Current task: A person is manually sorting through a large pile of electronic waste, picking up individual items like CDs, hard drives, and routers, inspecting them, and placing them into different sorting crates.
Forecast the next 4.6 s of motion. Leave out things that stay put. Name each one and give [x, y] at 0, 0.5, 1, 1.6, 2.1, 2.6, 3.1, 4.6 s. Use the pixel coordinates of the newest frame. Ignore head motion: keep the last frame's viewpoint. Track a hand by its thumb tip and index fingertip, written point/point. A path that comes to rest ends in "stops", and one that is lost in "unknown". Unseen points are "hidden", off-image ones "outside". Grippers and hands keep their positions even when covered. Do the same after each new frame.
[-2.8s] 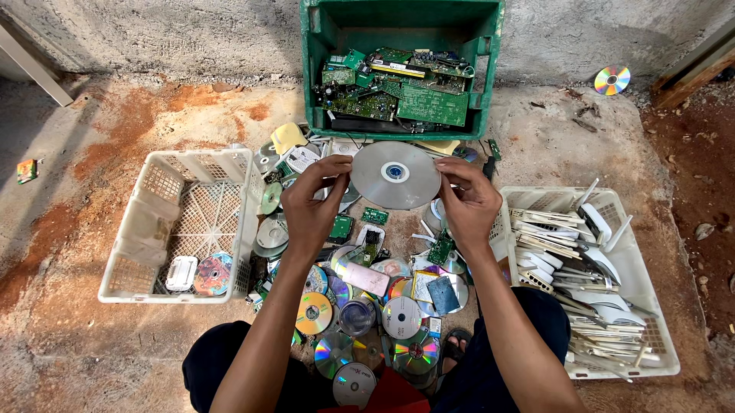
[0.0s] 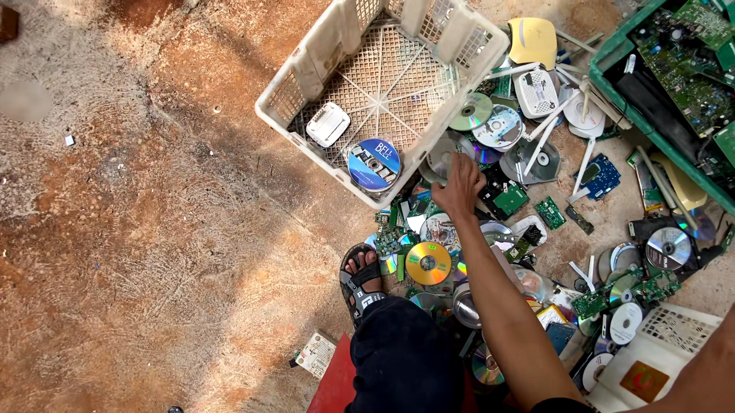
silver CD with green lettering: hidden hidden [692, 256] outside outside outside outside outside
right hand: [440, 181]/[450, 155] [456, 195]/[454, 186] [668, 277]/[665, 277] outside outside outside outside outside

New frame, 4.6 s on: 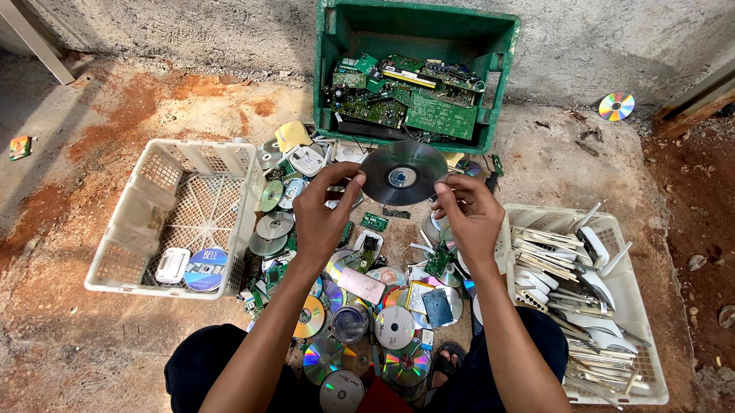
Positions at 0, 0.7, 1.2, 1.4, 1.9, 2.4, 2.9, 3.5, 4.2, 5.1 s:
silver CD with green lettering: [402, 174] [370, 193] [202, 266] [214, 275] stops
hard drive: [345, 233] [345, 233] [345, 233] [345, 233] [345, 233] [345, 233] [338, 233] [347, 227] [394, 196] [397, 197]
left hand: [358, 178]/[359, 169] [341, 186]/[316, 160] [316, 220]/[323, 176] [335, 219]/[344, 191] [341, 217]/[329, 182] [374, 221]/[375, 191] [368, 204]/[370, 182] [343, 183]/[348, 168] [371, 189]/[379, 182] [375, 195]/[382, 183]
right hand: [440, 186]/[445, 183] [385, 209]/[383, 207] [221, 245]/[216, 244] [224, 261]/[224, 253] [223, 264]/[218, 249] [339, 249]/[347, 235] [339, 250]/[357, 222] [357, 228]/[372, 223] [409, 217]/[417, 199] [424, 215]/[423, 202]

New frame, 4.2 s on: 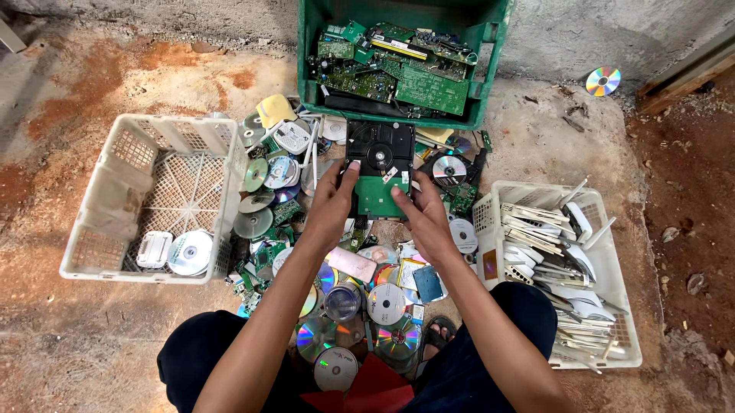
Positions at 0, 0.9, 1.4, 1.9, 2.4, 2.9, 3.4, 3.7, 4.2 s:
hard drive: [379, 169] [383, 170] [389, 165] [407, 138] [405, 153] [392, 166] [338, 179] [302, 179] [264, 170]
left hand: [356, 162]/[364, 154] [360, 167]/[367, 155] [383, 175]/[355, 147] [382, 145]/[402, 142] [390, 144]/[391, 148] [377, 161]/[381, 161] [322, 171]/[329, 164] [282, 171]/[304, 157] [214, 174]/[253, 151]
right hand: [395, 191]/[403, 171] [409, 188]/[409, 174] [403, 184]/[407, 166] [415, 178]/[440, 138] [417, 180]/[433, 147] [402, 190]/[418, 155] [352, 204]/[372, 159] [320, 214]/[347, 160] [312, 213]/[320, 195]

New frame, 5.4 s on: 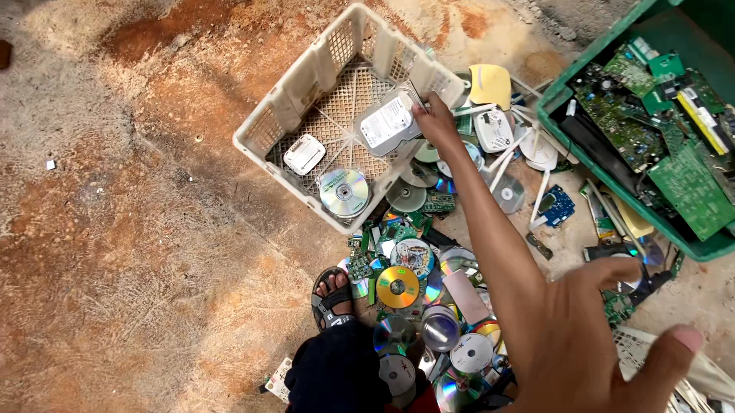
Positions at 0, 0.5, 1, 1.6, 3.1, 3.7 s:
hard drive: [389, 120] [374, 150] stops
colorful picture CD: [411, 258] [411, 258] [411, 258] [411, 258] [685, 311] [706, 366]
right hand: [416, 106]/[417, 107] [381, 130]/[383, 125] [387, 158]/[385, 146] [437, 259]/[445, 246] outside outside

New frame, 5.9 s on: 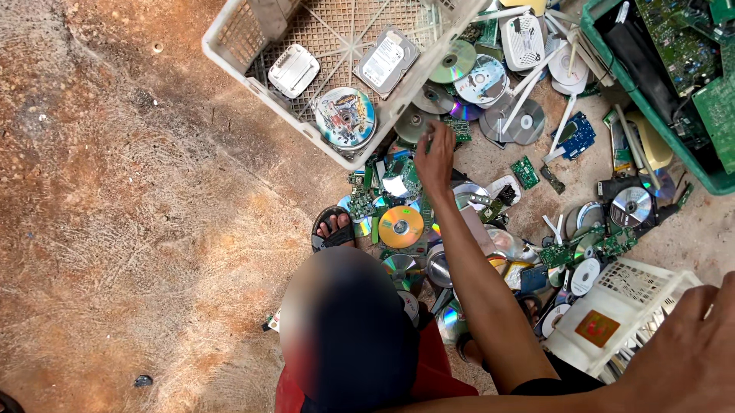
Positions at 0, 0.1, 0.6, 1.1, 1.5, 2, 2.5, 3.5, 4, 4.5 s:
square green circuit board: [404, 177] [404, 177] [407, 174] [444, 191] [675, 279] outside outside outside outside outside
right hand: [423, 134]/[424, 121] [426, 160]/[432, 145] [416, 183]/[423, 162] [453, 190]/[457, 184] [678, 255]/[682, 238] outside outside outside outside outside

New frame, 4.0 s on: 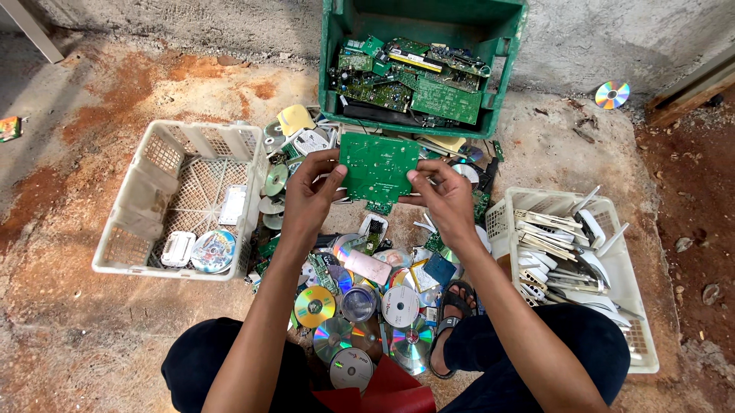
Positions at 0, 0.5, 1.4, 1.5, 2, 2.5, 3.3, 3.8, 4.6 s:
square green circuit board: [378, 170] [366, 173] [417, 78] [421, 70] [421, 89] [419, 76] stops
white router shell with antennas: hidden hidden hidden hidden hidden [328, 187] [319, 199] [369, 170] [401, 216]
left hand: [340, 168]/[339, 153] [329, 170]/[329, 158] [306, 204]/[302, 200] [300, 219]/[296, 214] [305, 233]/[301, 229] [348, 199]/[349, 199] [343, 201]/[351, 190] [328, 172]/[313, 166] [366, 203]/[370, 198]
right hand: [414, 177]/[414, 169] [397, 180]/[398, 168] [431, 82]/[436, 78] [435, 75]/[440, 72] [434, 92]/[444, 79] [327, 167]/[328, 168] [334, 188]/[338, 191] [414, 157]/[413, 162] [449, 200]/[443, 200]

